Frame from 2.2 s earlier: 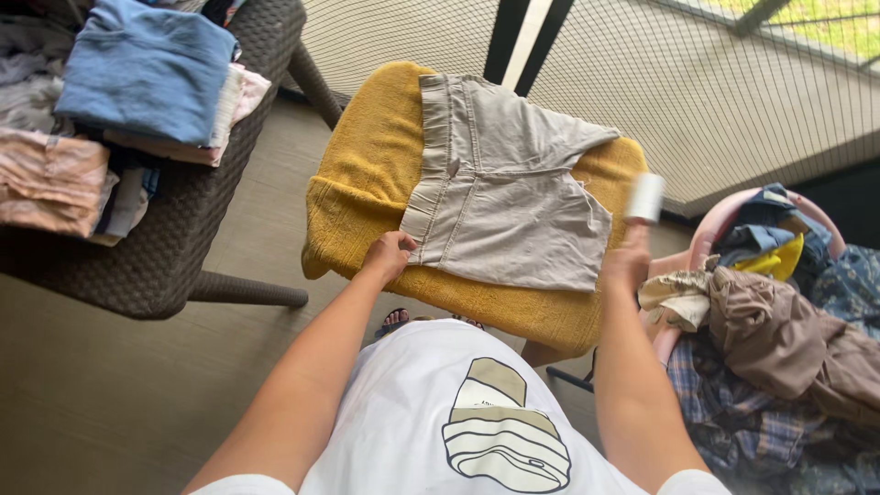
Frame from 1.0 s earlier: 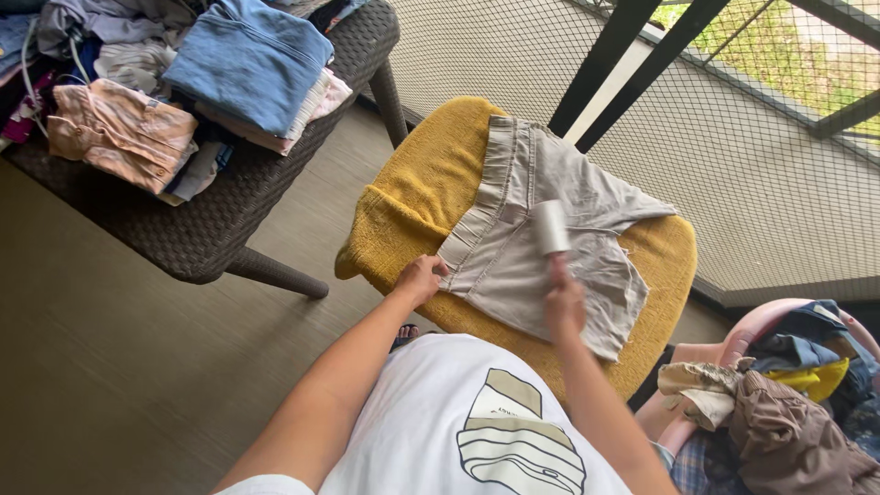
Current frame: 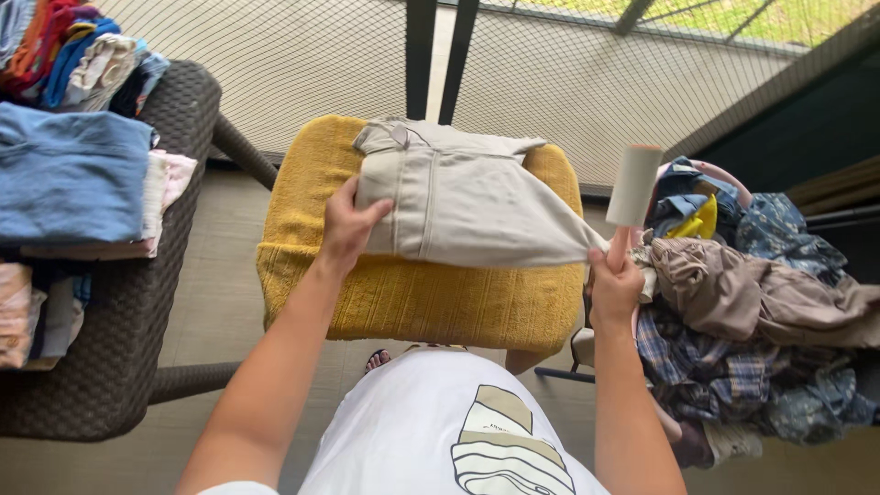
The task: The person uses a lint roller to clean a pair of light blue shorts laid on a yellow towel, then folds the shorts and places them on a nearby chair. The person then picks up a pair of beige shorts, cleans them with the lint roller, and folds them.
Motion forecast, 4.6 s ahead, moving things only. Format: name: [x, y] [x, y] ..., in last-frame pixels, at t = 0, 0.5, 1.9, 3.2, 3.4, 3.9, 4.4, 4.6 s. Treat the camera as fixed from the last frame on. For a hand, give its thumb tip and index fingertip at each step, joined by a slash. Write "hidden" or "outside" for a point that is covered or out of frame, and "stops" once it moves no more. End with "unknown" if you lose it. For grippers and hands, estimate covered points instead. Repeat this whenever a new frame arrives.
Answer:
beige shorts: [467, 199] [455, 249] [454, 240] [449, 225] [459, 226] [447, 223] [452, 226] [463, 230]
white lint roller with pink handle: [631, 195] [578, 284] [572, 140] [473, 195] [584, 160] [460, 169] [568, 127] [466, 130]
left hand: [389, 206]/[383, 187] [399, 294]/[390, 286] [377, 245]/[378, 255] [405, 244]/[383, 180] [409, 244]/[382, 175] [406, 243]/[380, 169] [383, 183]/[363, 169] [419, 195]/[413, 193]
right hand: [591, 253]/[594, 250] [572, 323]/[569, 327] [567, 177]/[567, 179] [500, 241]/[492, 219] [572, 184]/[572, 198] [488, 205]/[481, 190] [524, 172]/[529, 165] [478, 184]/[472, 174]

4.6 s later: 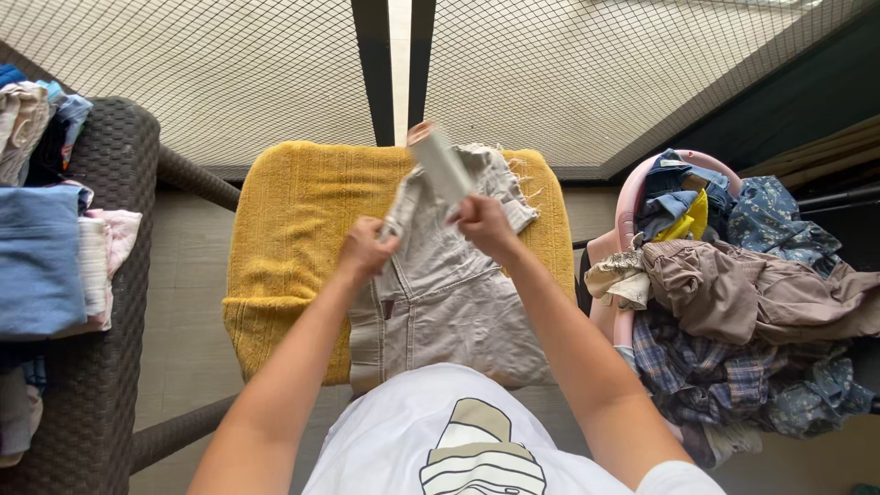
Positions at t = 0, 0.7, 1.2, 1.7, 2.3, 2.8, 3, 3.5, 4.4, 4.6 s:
beige shorts: [447, 275] [415, 345] [355, 286] [306, 181] [390, 234] [380, 239] [360, 235] [388, 236] stops
white lint roller with pink handle: [441, 166] [474, 179] [400, 135] [528, 80] [431, 337] [544, 226] [433, 326] [617, 230] [421, 290] [427, 260]
left hand: [397, 240]/[390, 236] [347, 279]/[355, 257] [231, 208]/[229, 180] [325, 304]/[346, 292] [399, 362]/[417, 336] [392, 359]/[416, 338] [394, 357]/[416, 338] [402, 360]/[416, 340] stops
right hand: [460, 225]/[452, 213] [472, 243]/[472, 225] [433, 165]/[433, 183] [497, 136]/[488, 131] [471, 342]/[468, 333] [547, 260]/[545, 257] [471, 341]/[468, 335] [595, 261]/[599, 260] [462, 301]/[456, 298] [458, 275]/[454, 273]

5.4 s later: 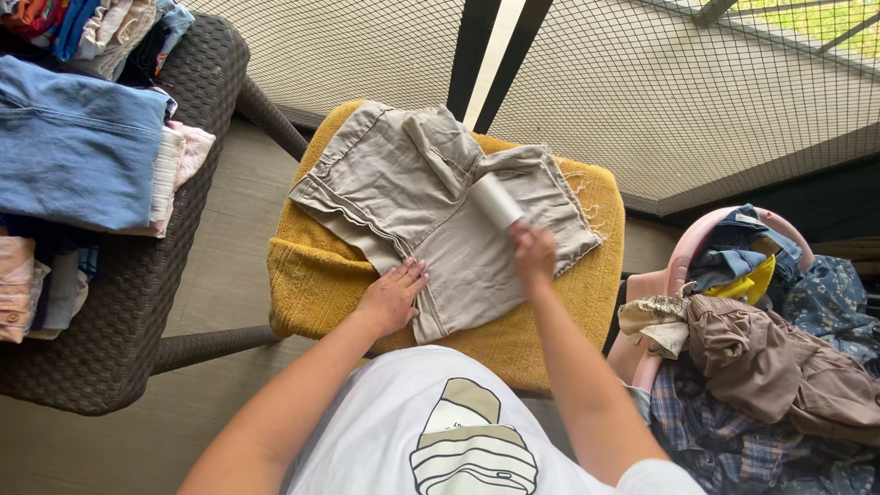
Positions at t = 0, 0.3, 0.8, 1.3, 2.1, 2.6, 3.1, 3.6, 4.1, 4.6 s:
beige shorts: [447, 217] [439, 216] [440, 212] [439, 206] [447, 208] [445, 211] [490, 255] [402, 318] [452, 315] [444, 220]
white lint roller with pink handle: [499, 205] [587, 154] [468, 136] [451, 278] [496, 288] [610, 277] [582, 321] stops
left hand: [416, 313]/[425, 275] [403, 273]/[411, 244] [367, 251]/[392, 228] [367, 253]/[392, 224] [370, 251]/[393, 223] [385, 227]/[386, 220] [506, 268]/[500, 248] [384, 260]/[387, 248] [457, 312]/[470, 312] [318, 185]/[325, 186]
right hand: [526, 234]/[520, 234] [575, 193]/[571, 198] [497, 169]/[493, 167] [485, 308]/[480, 295] [521, 323]/[519, 316] [597, 302]/[605, 299] [489, 276]/[533, 243] [449, 341]/[417, 300] [490, 227]/[477, 223] [570, 260]/[579, 254]

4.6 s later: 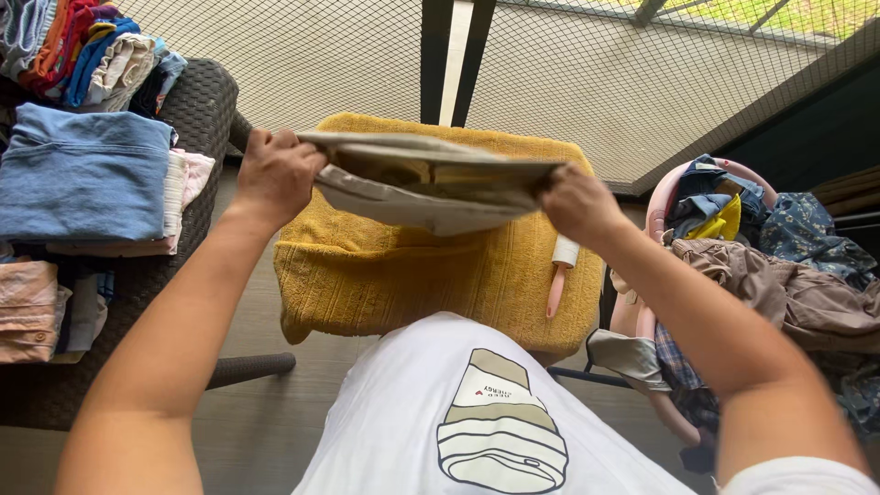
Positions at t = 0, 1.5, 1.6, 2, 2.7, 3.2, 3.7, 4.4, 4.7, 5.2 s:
beige shorts: [429, 182] [497, 164] [466, 185] [437, 213] [427, 213] [440, 166] [454, 171] [444, 198] stops
white lint roller with pink handle: [564, 258] [564, 258] [564, 258] [564, 258] [564, 258] [564, 258] [564, 258] [539, 240] [502, 252] [478, 248]
left hand: [310, 162]/[316, 165] [404, 256]/[398, 243] [401, 273]/[393, 262] [392, 303]/[397, 299] [339, 308]/[332, 307] [358, 142]/[368, 148] [363, 245]/[361, 270] [388, 275]/[383, 293] stops

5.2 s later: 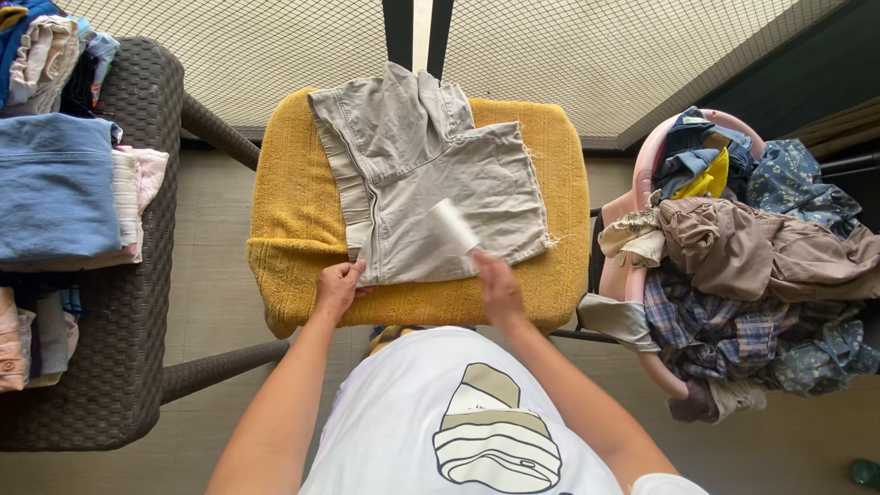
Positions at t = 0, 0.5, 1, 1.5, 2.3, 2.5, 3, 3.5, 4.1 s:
beige shorts: [424, 182] [425, 183] [423, 184] [424, 181] [420, 182] [420, 184] [422, 182] [431, 171] [466, 239]
white lint roller with pink handle: [455, 231] [563, 166] [493, 156] [389, 238] [522, 185] [566, 172] [576, 215] [605, 166] [615, 269]
left hand: [364, 260]/[365, 280] [366, 264]/[366, 280] [363, 268]/[363, 284] [358, 270]/[356, 288] [356, 268]/[355, 287] [354, 268]/[358, 283] [362, 266]/[363, 284] [362, 213]/[353, 218] [387, 309]/[369, 297]
right hand: [494, 263]/[487, 252] [562, 208]/[557, 211] [512, 183]/[510, 192] [437, 256]/[419, 248] [540, 219]/[531, 230] [558, 221]/[557, 216] [565, 251]/[570, 252] [563, 214]/[569, 211] [589, 299]/[593, 295]

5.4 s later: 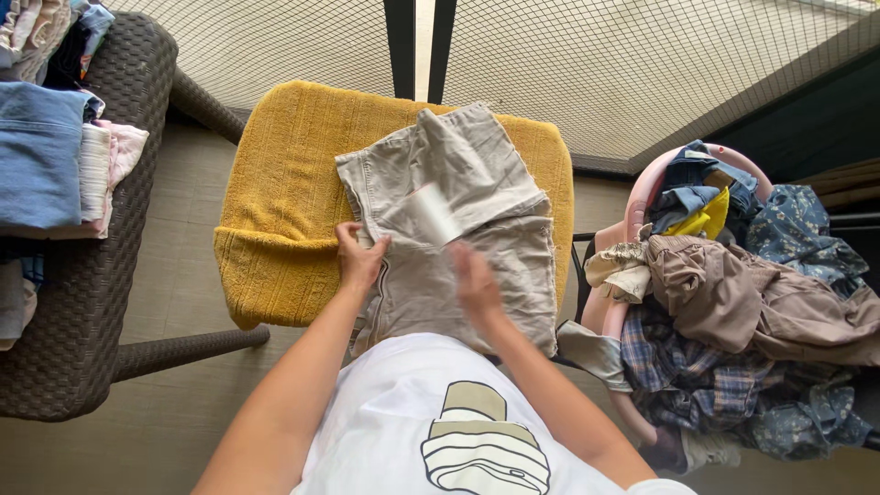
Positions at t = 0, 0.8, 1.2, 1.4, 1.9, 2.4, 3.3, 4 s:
beige shorts: [454, 227] [449, 243] [445, 238] [446, 232] [437, 222] [431, 213] [436, 212] [439, 217]
white lint roller with pink handle: [437, 219] [448, 229] [507, 180] [398, 222] [456, 136] [510, 100] [397, 148] [423, 194]
left hand: [383, 236]/[362, 231] [382, 252]/[352, 211] [376, 217]/[371, 189] [366, 211]/[339, 174] [362, 231]/[315, 171] [359, 234]/[337, 162] [357, 232]/[314, 170] [361, 231]/[311, 168]
right hand: [473, 254]/[463, 251] [471, 262]/[468, 253] [507, 228]/[506, 214] [433, 256]/[426, 238] [468, 186]/[464, 178] [505, 131]/[501, 138] [426, 195]/[419, 181] [452, 229]/[451, 219]

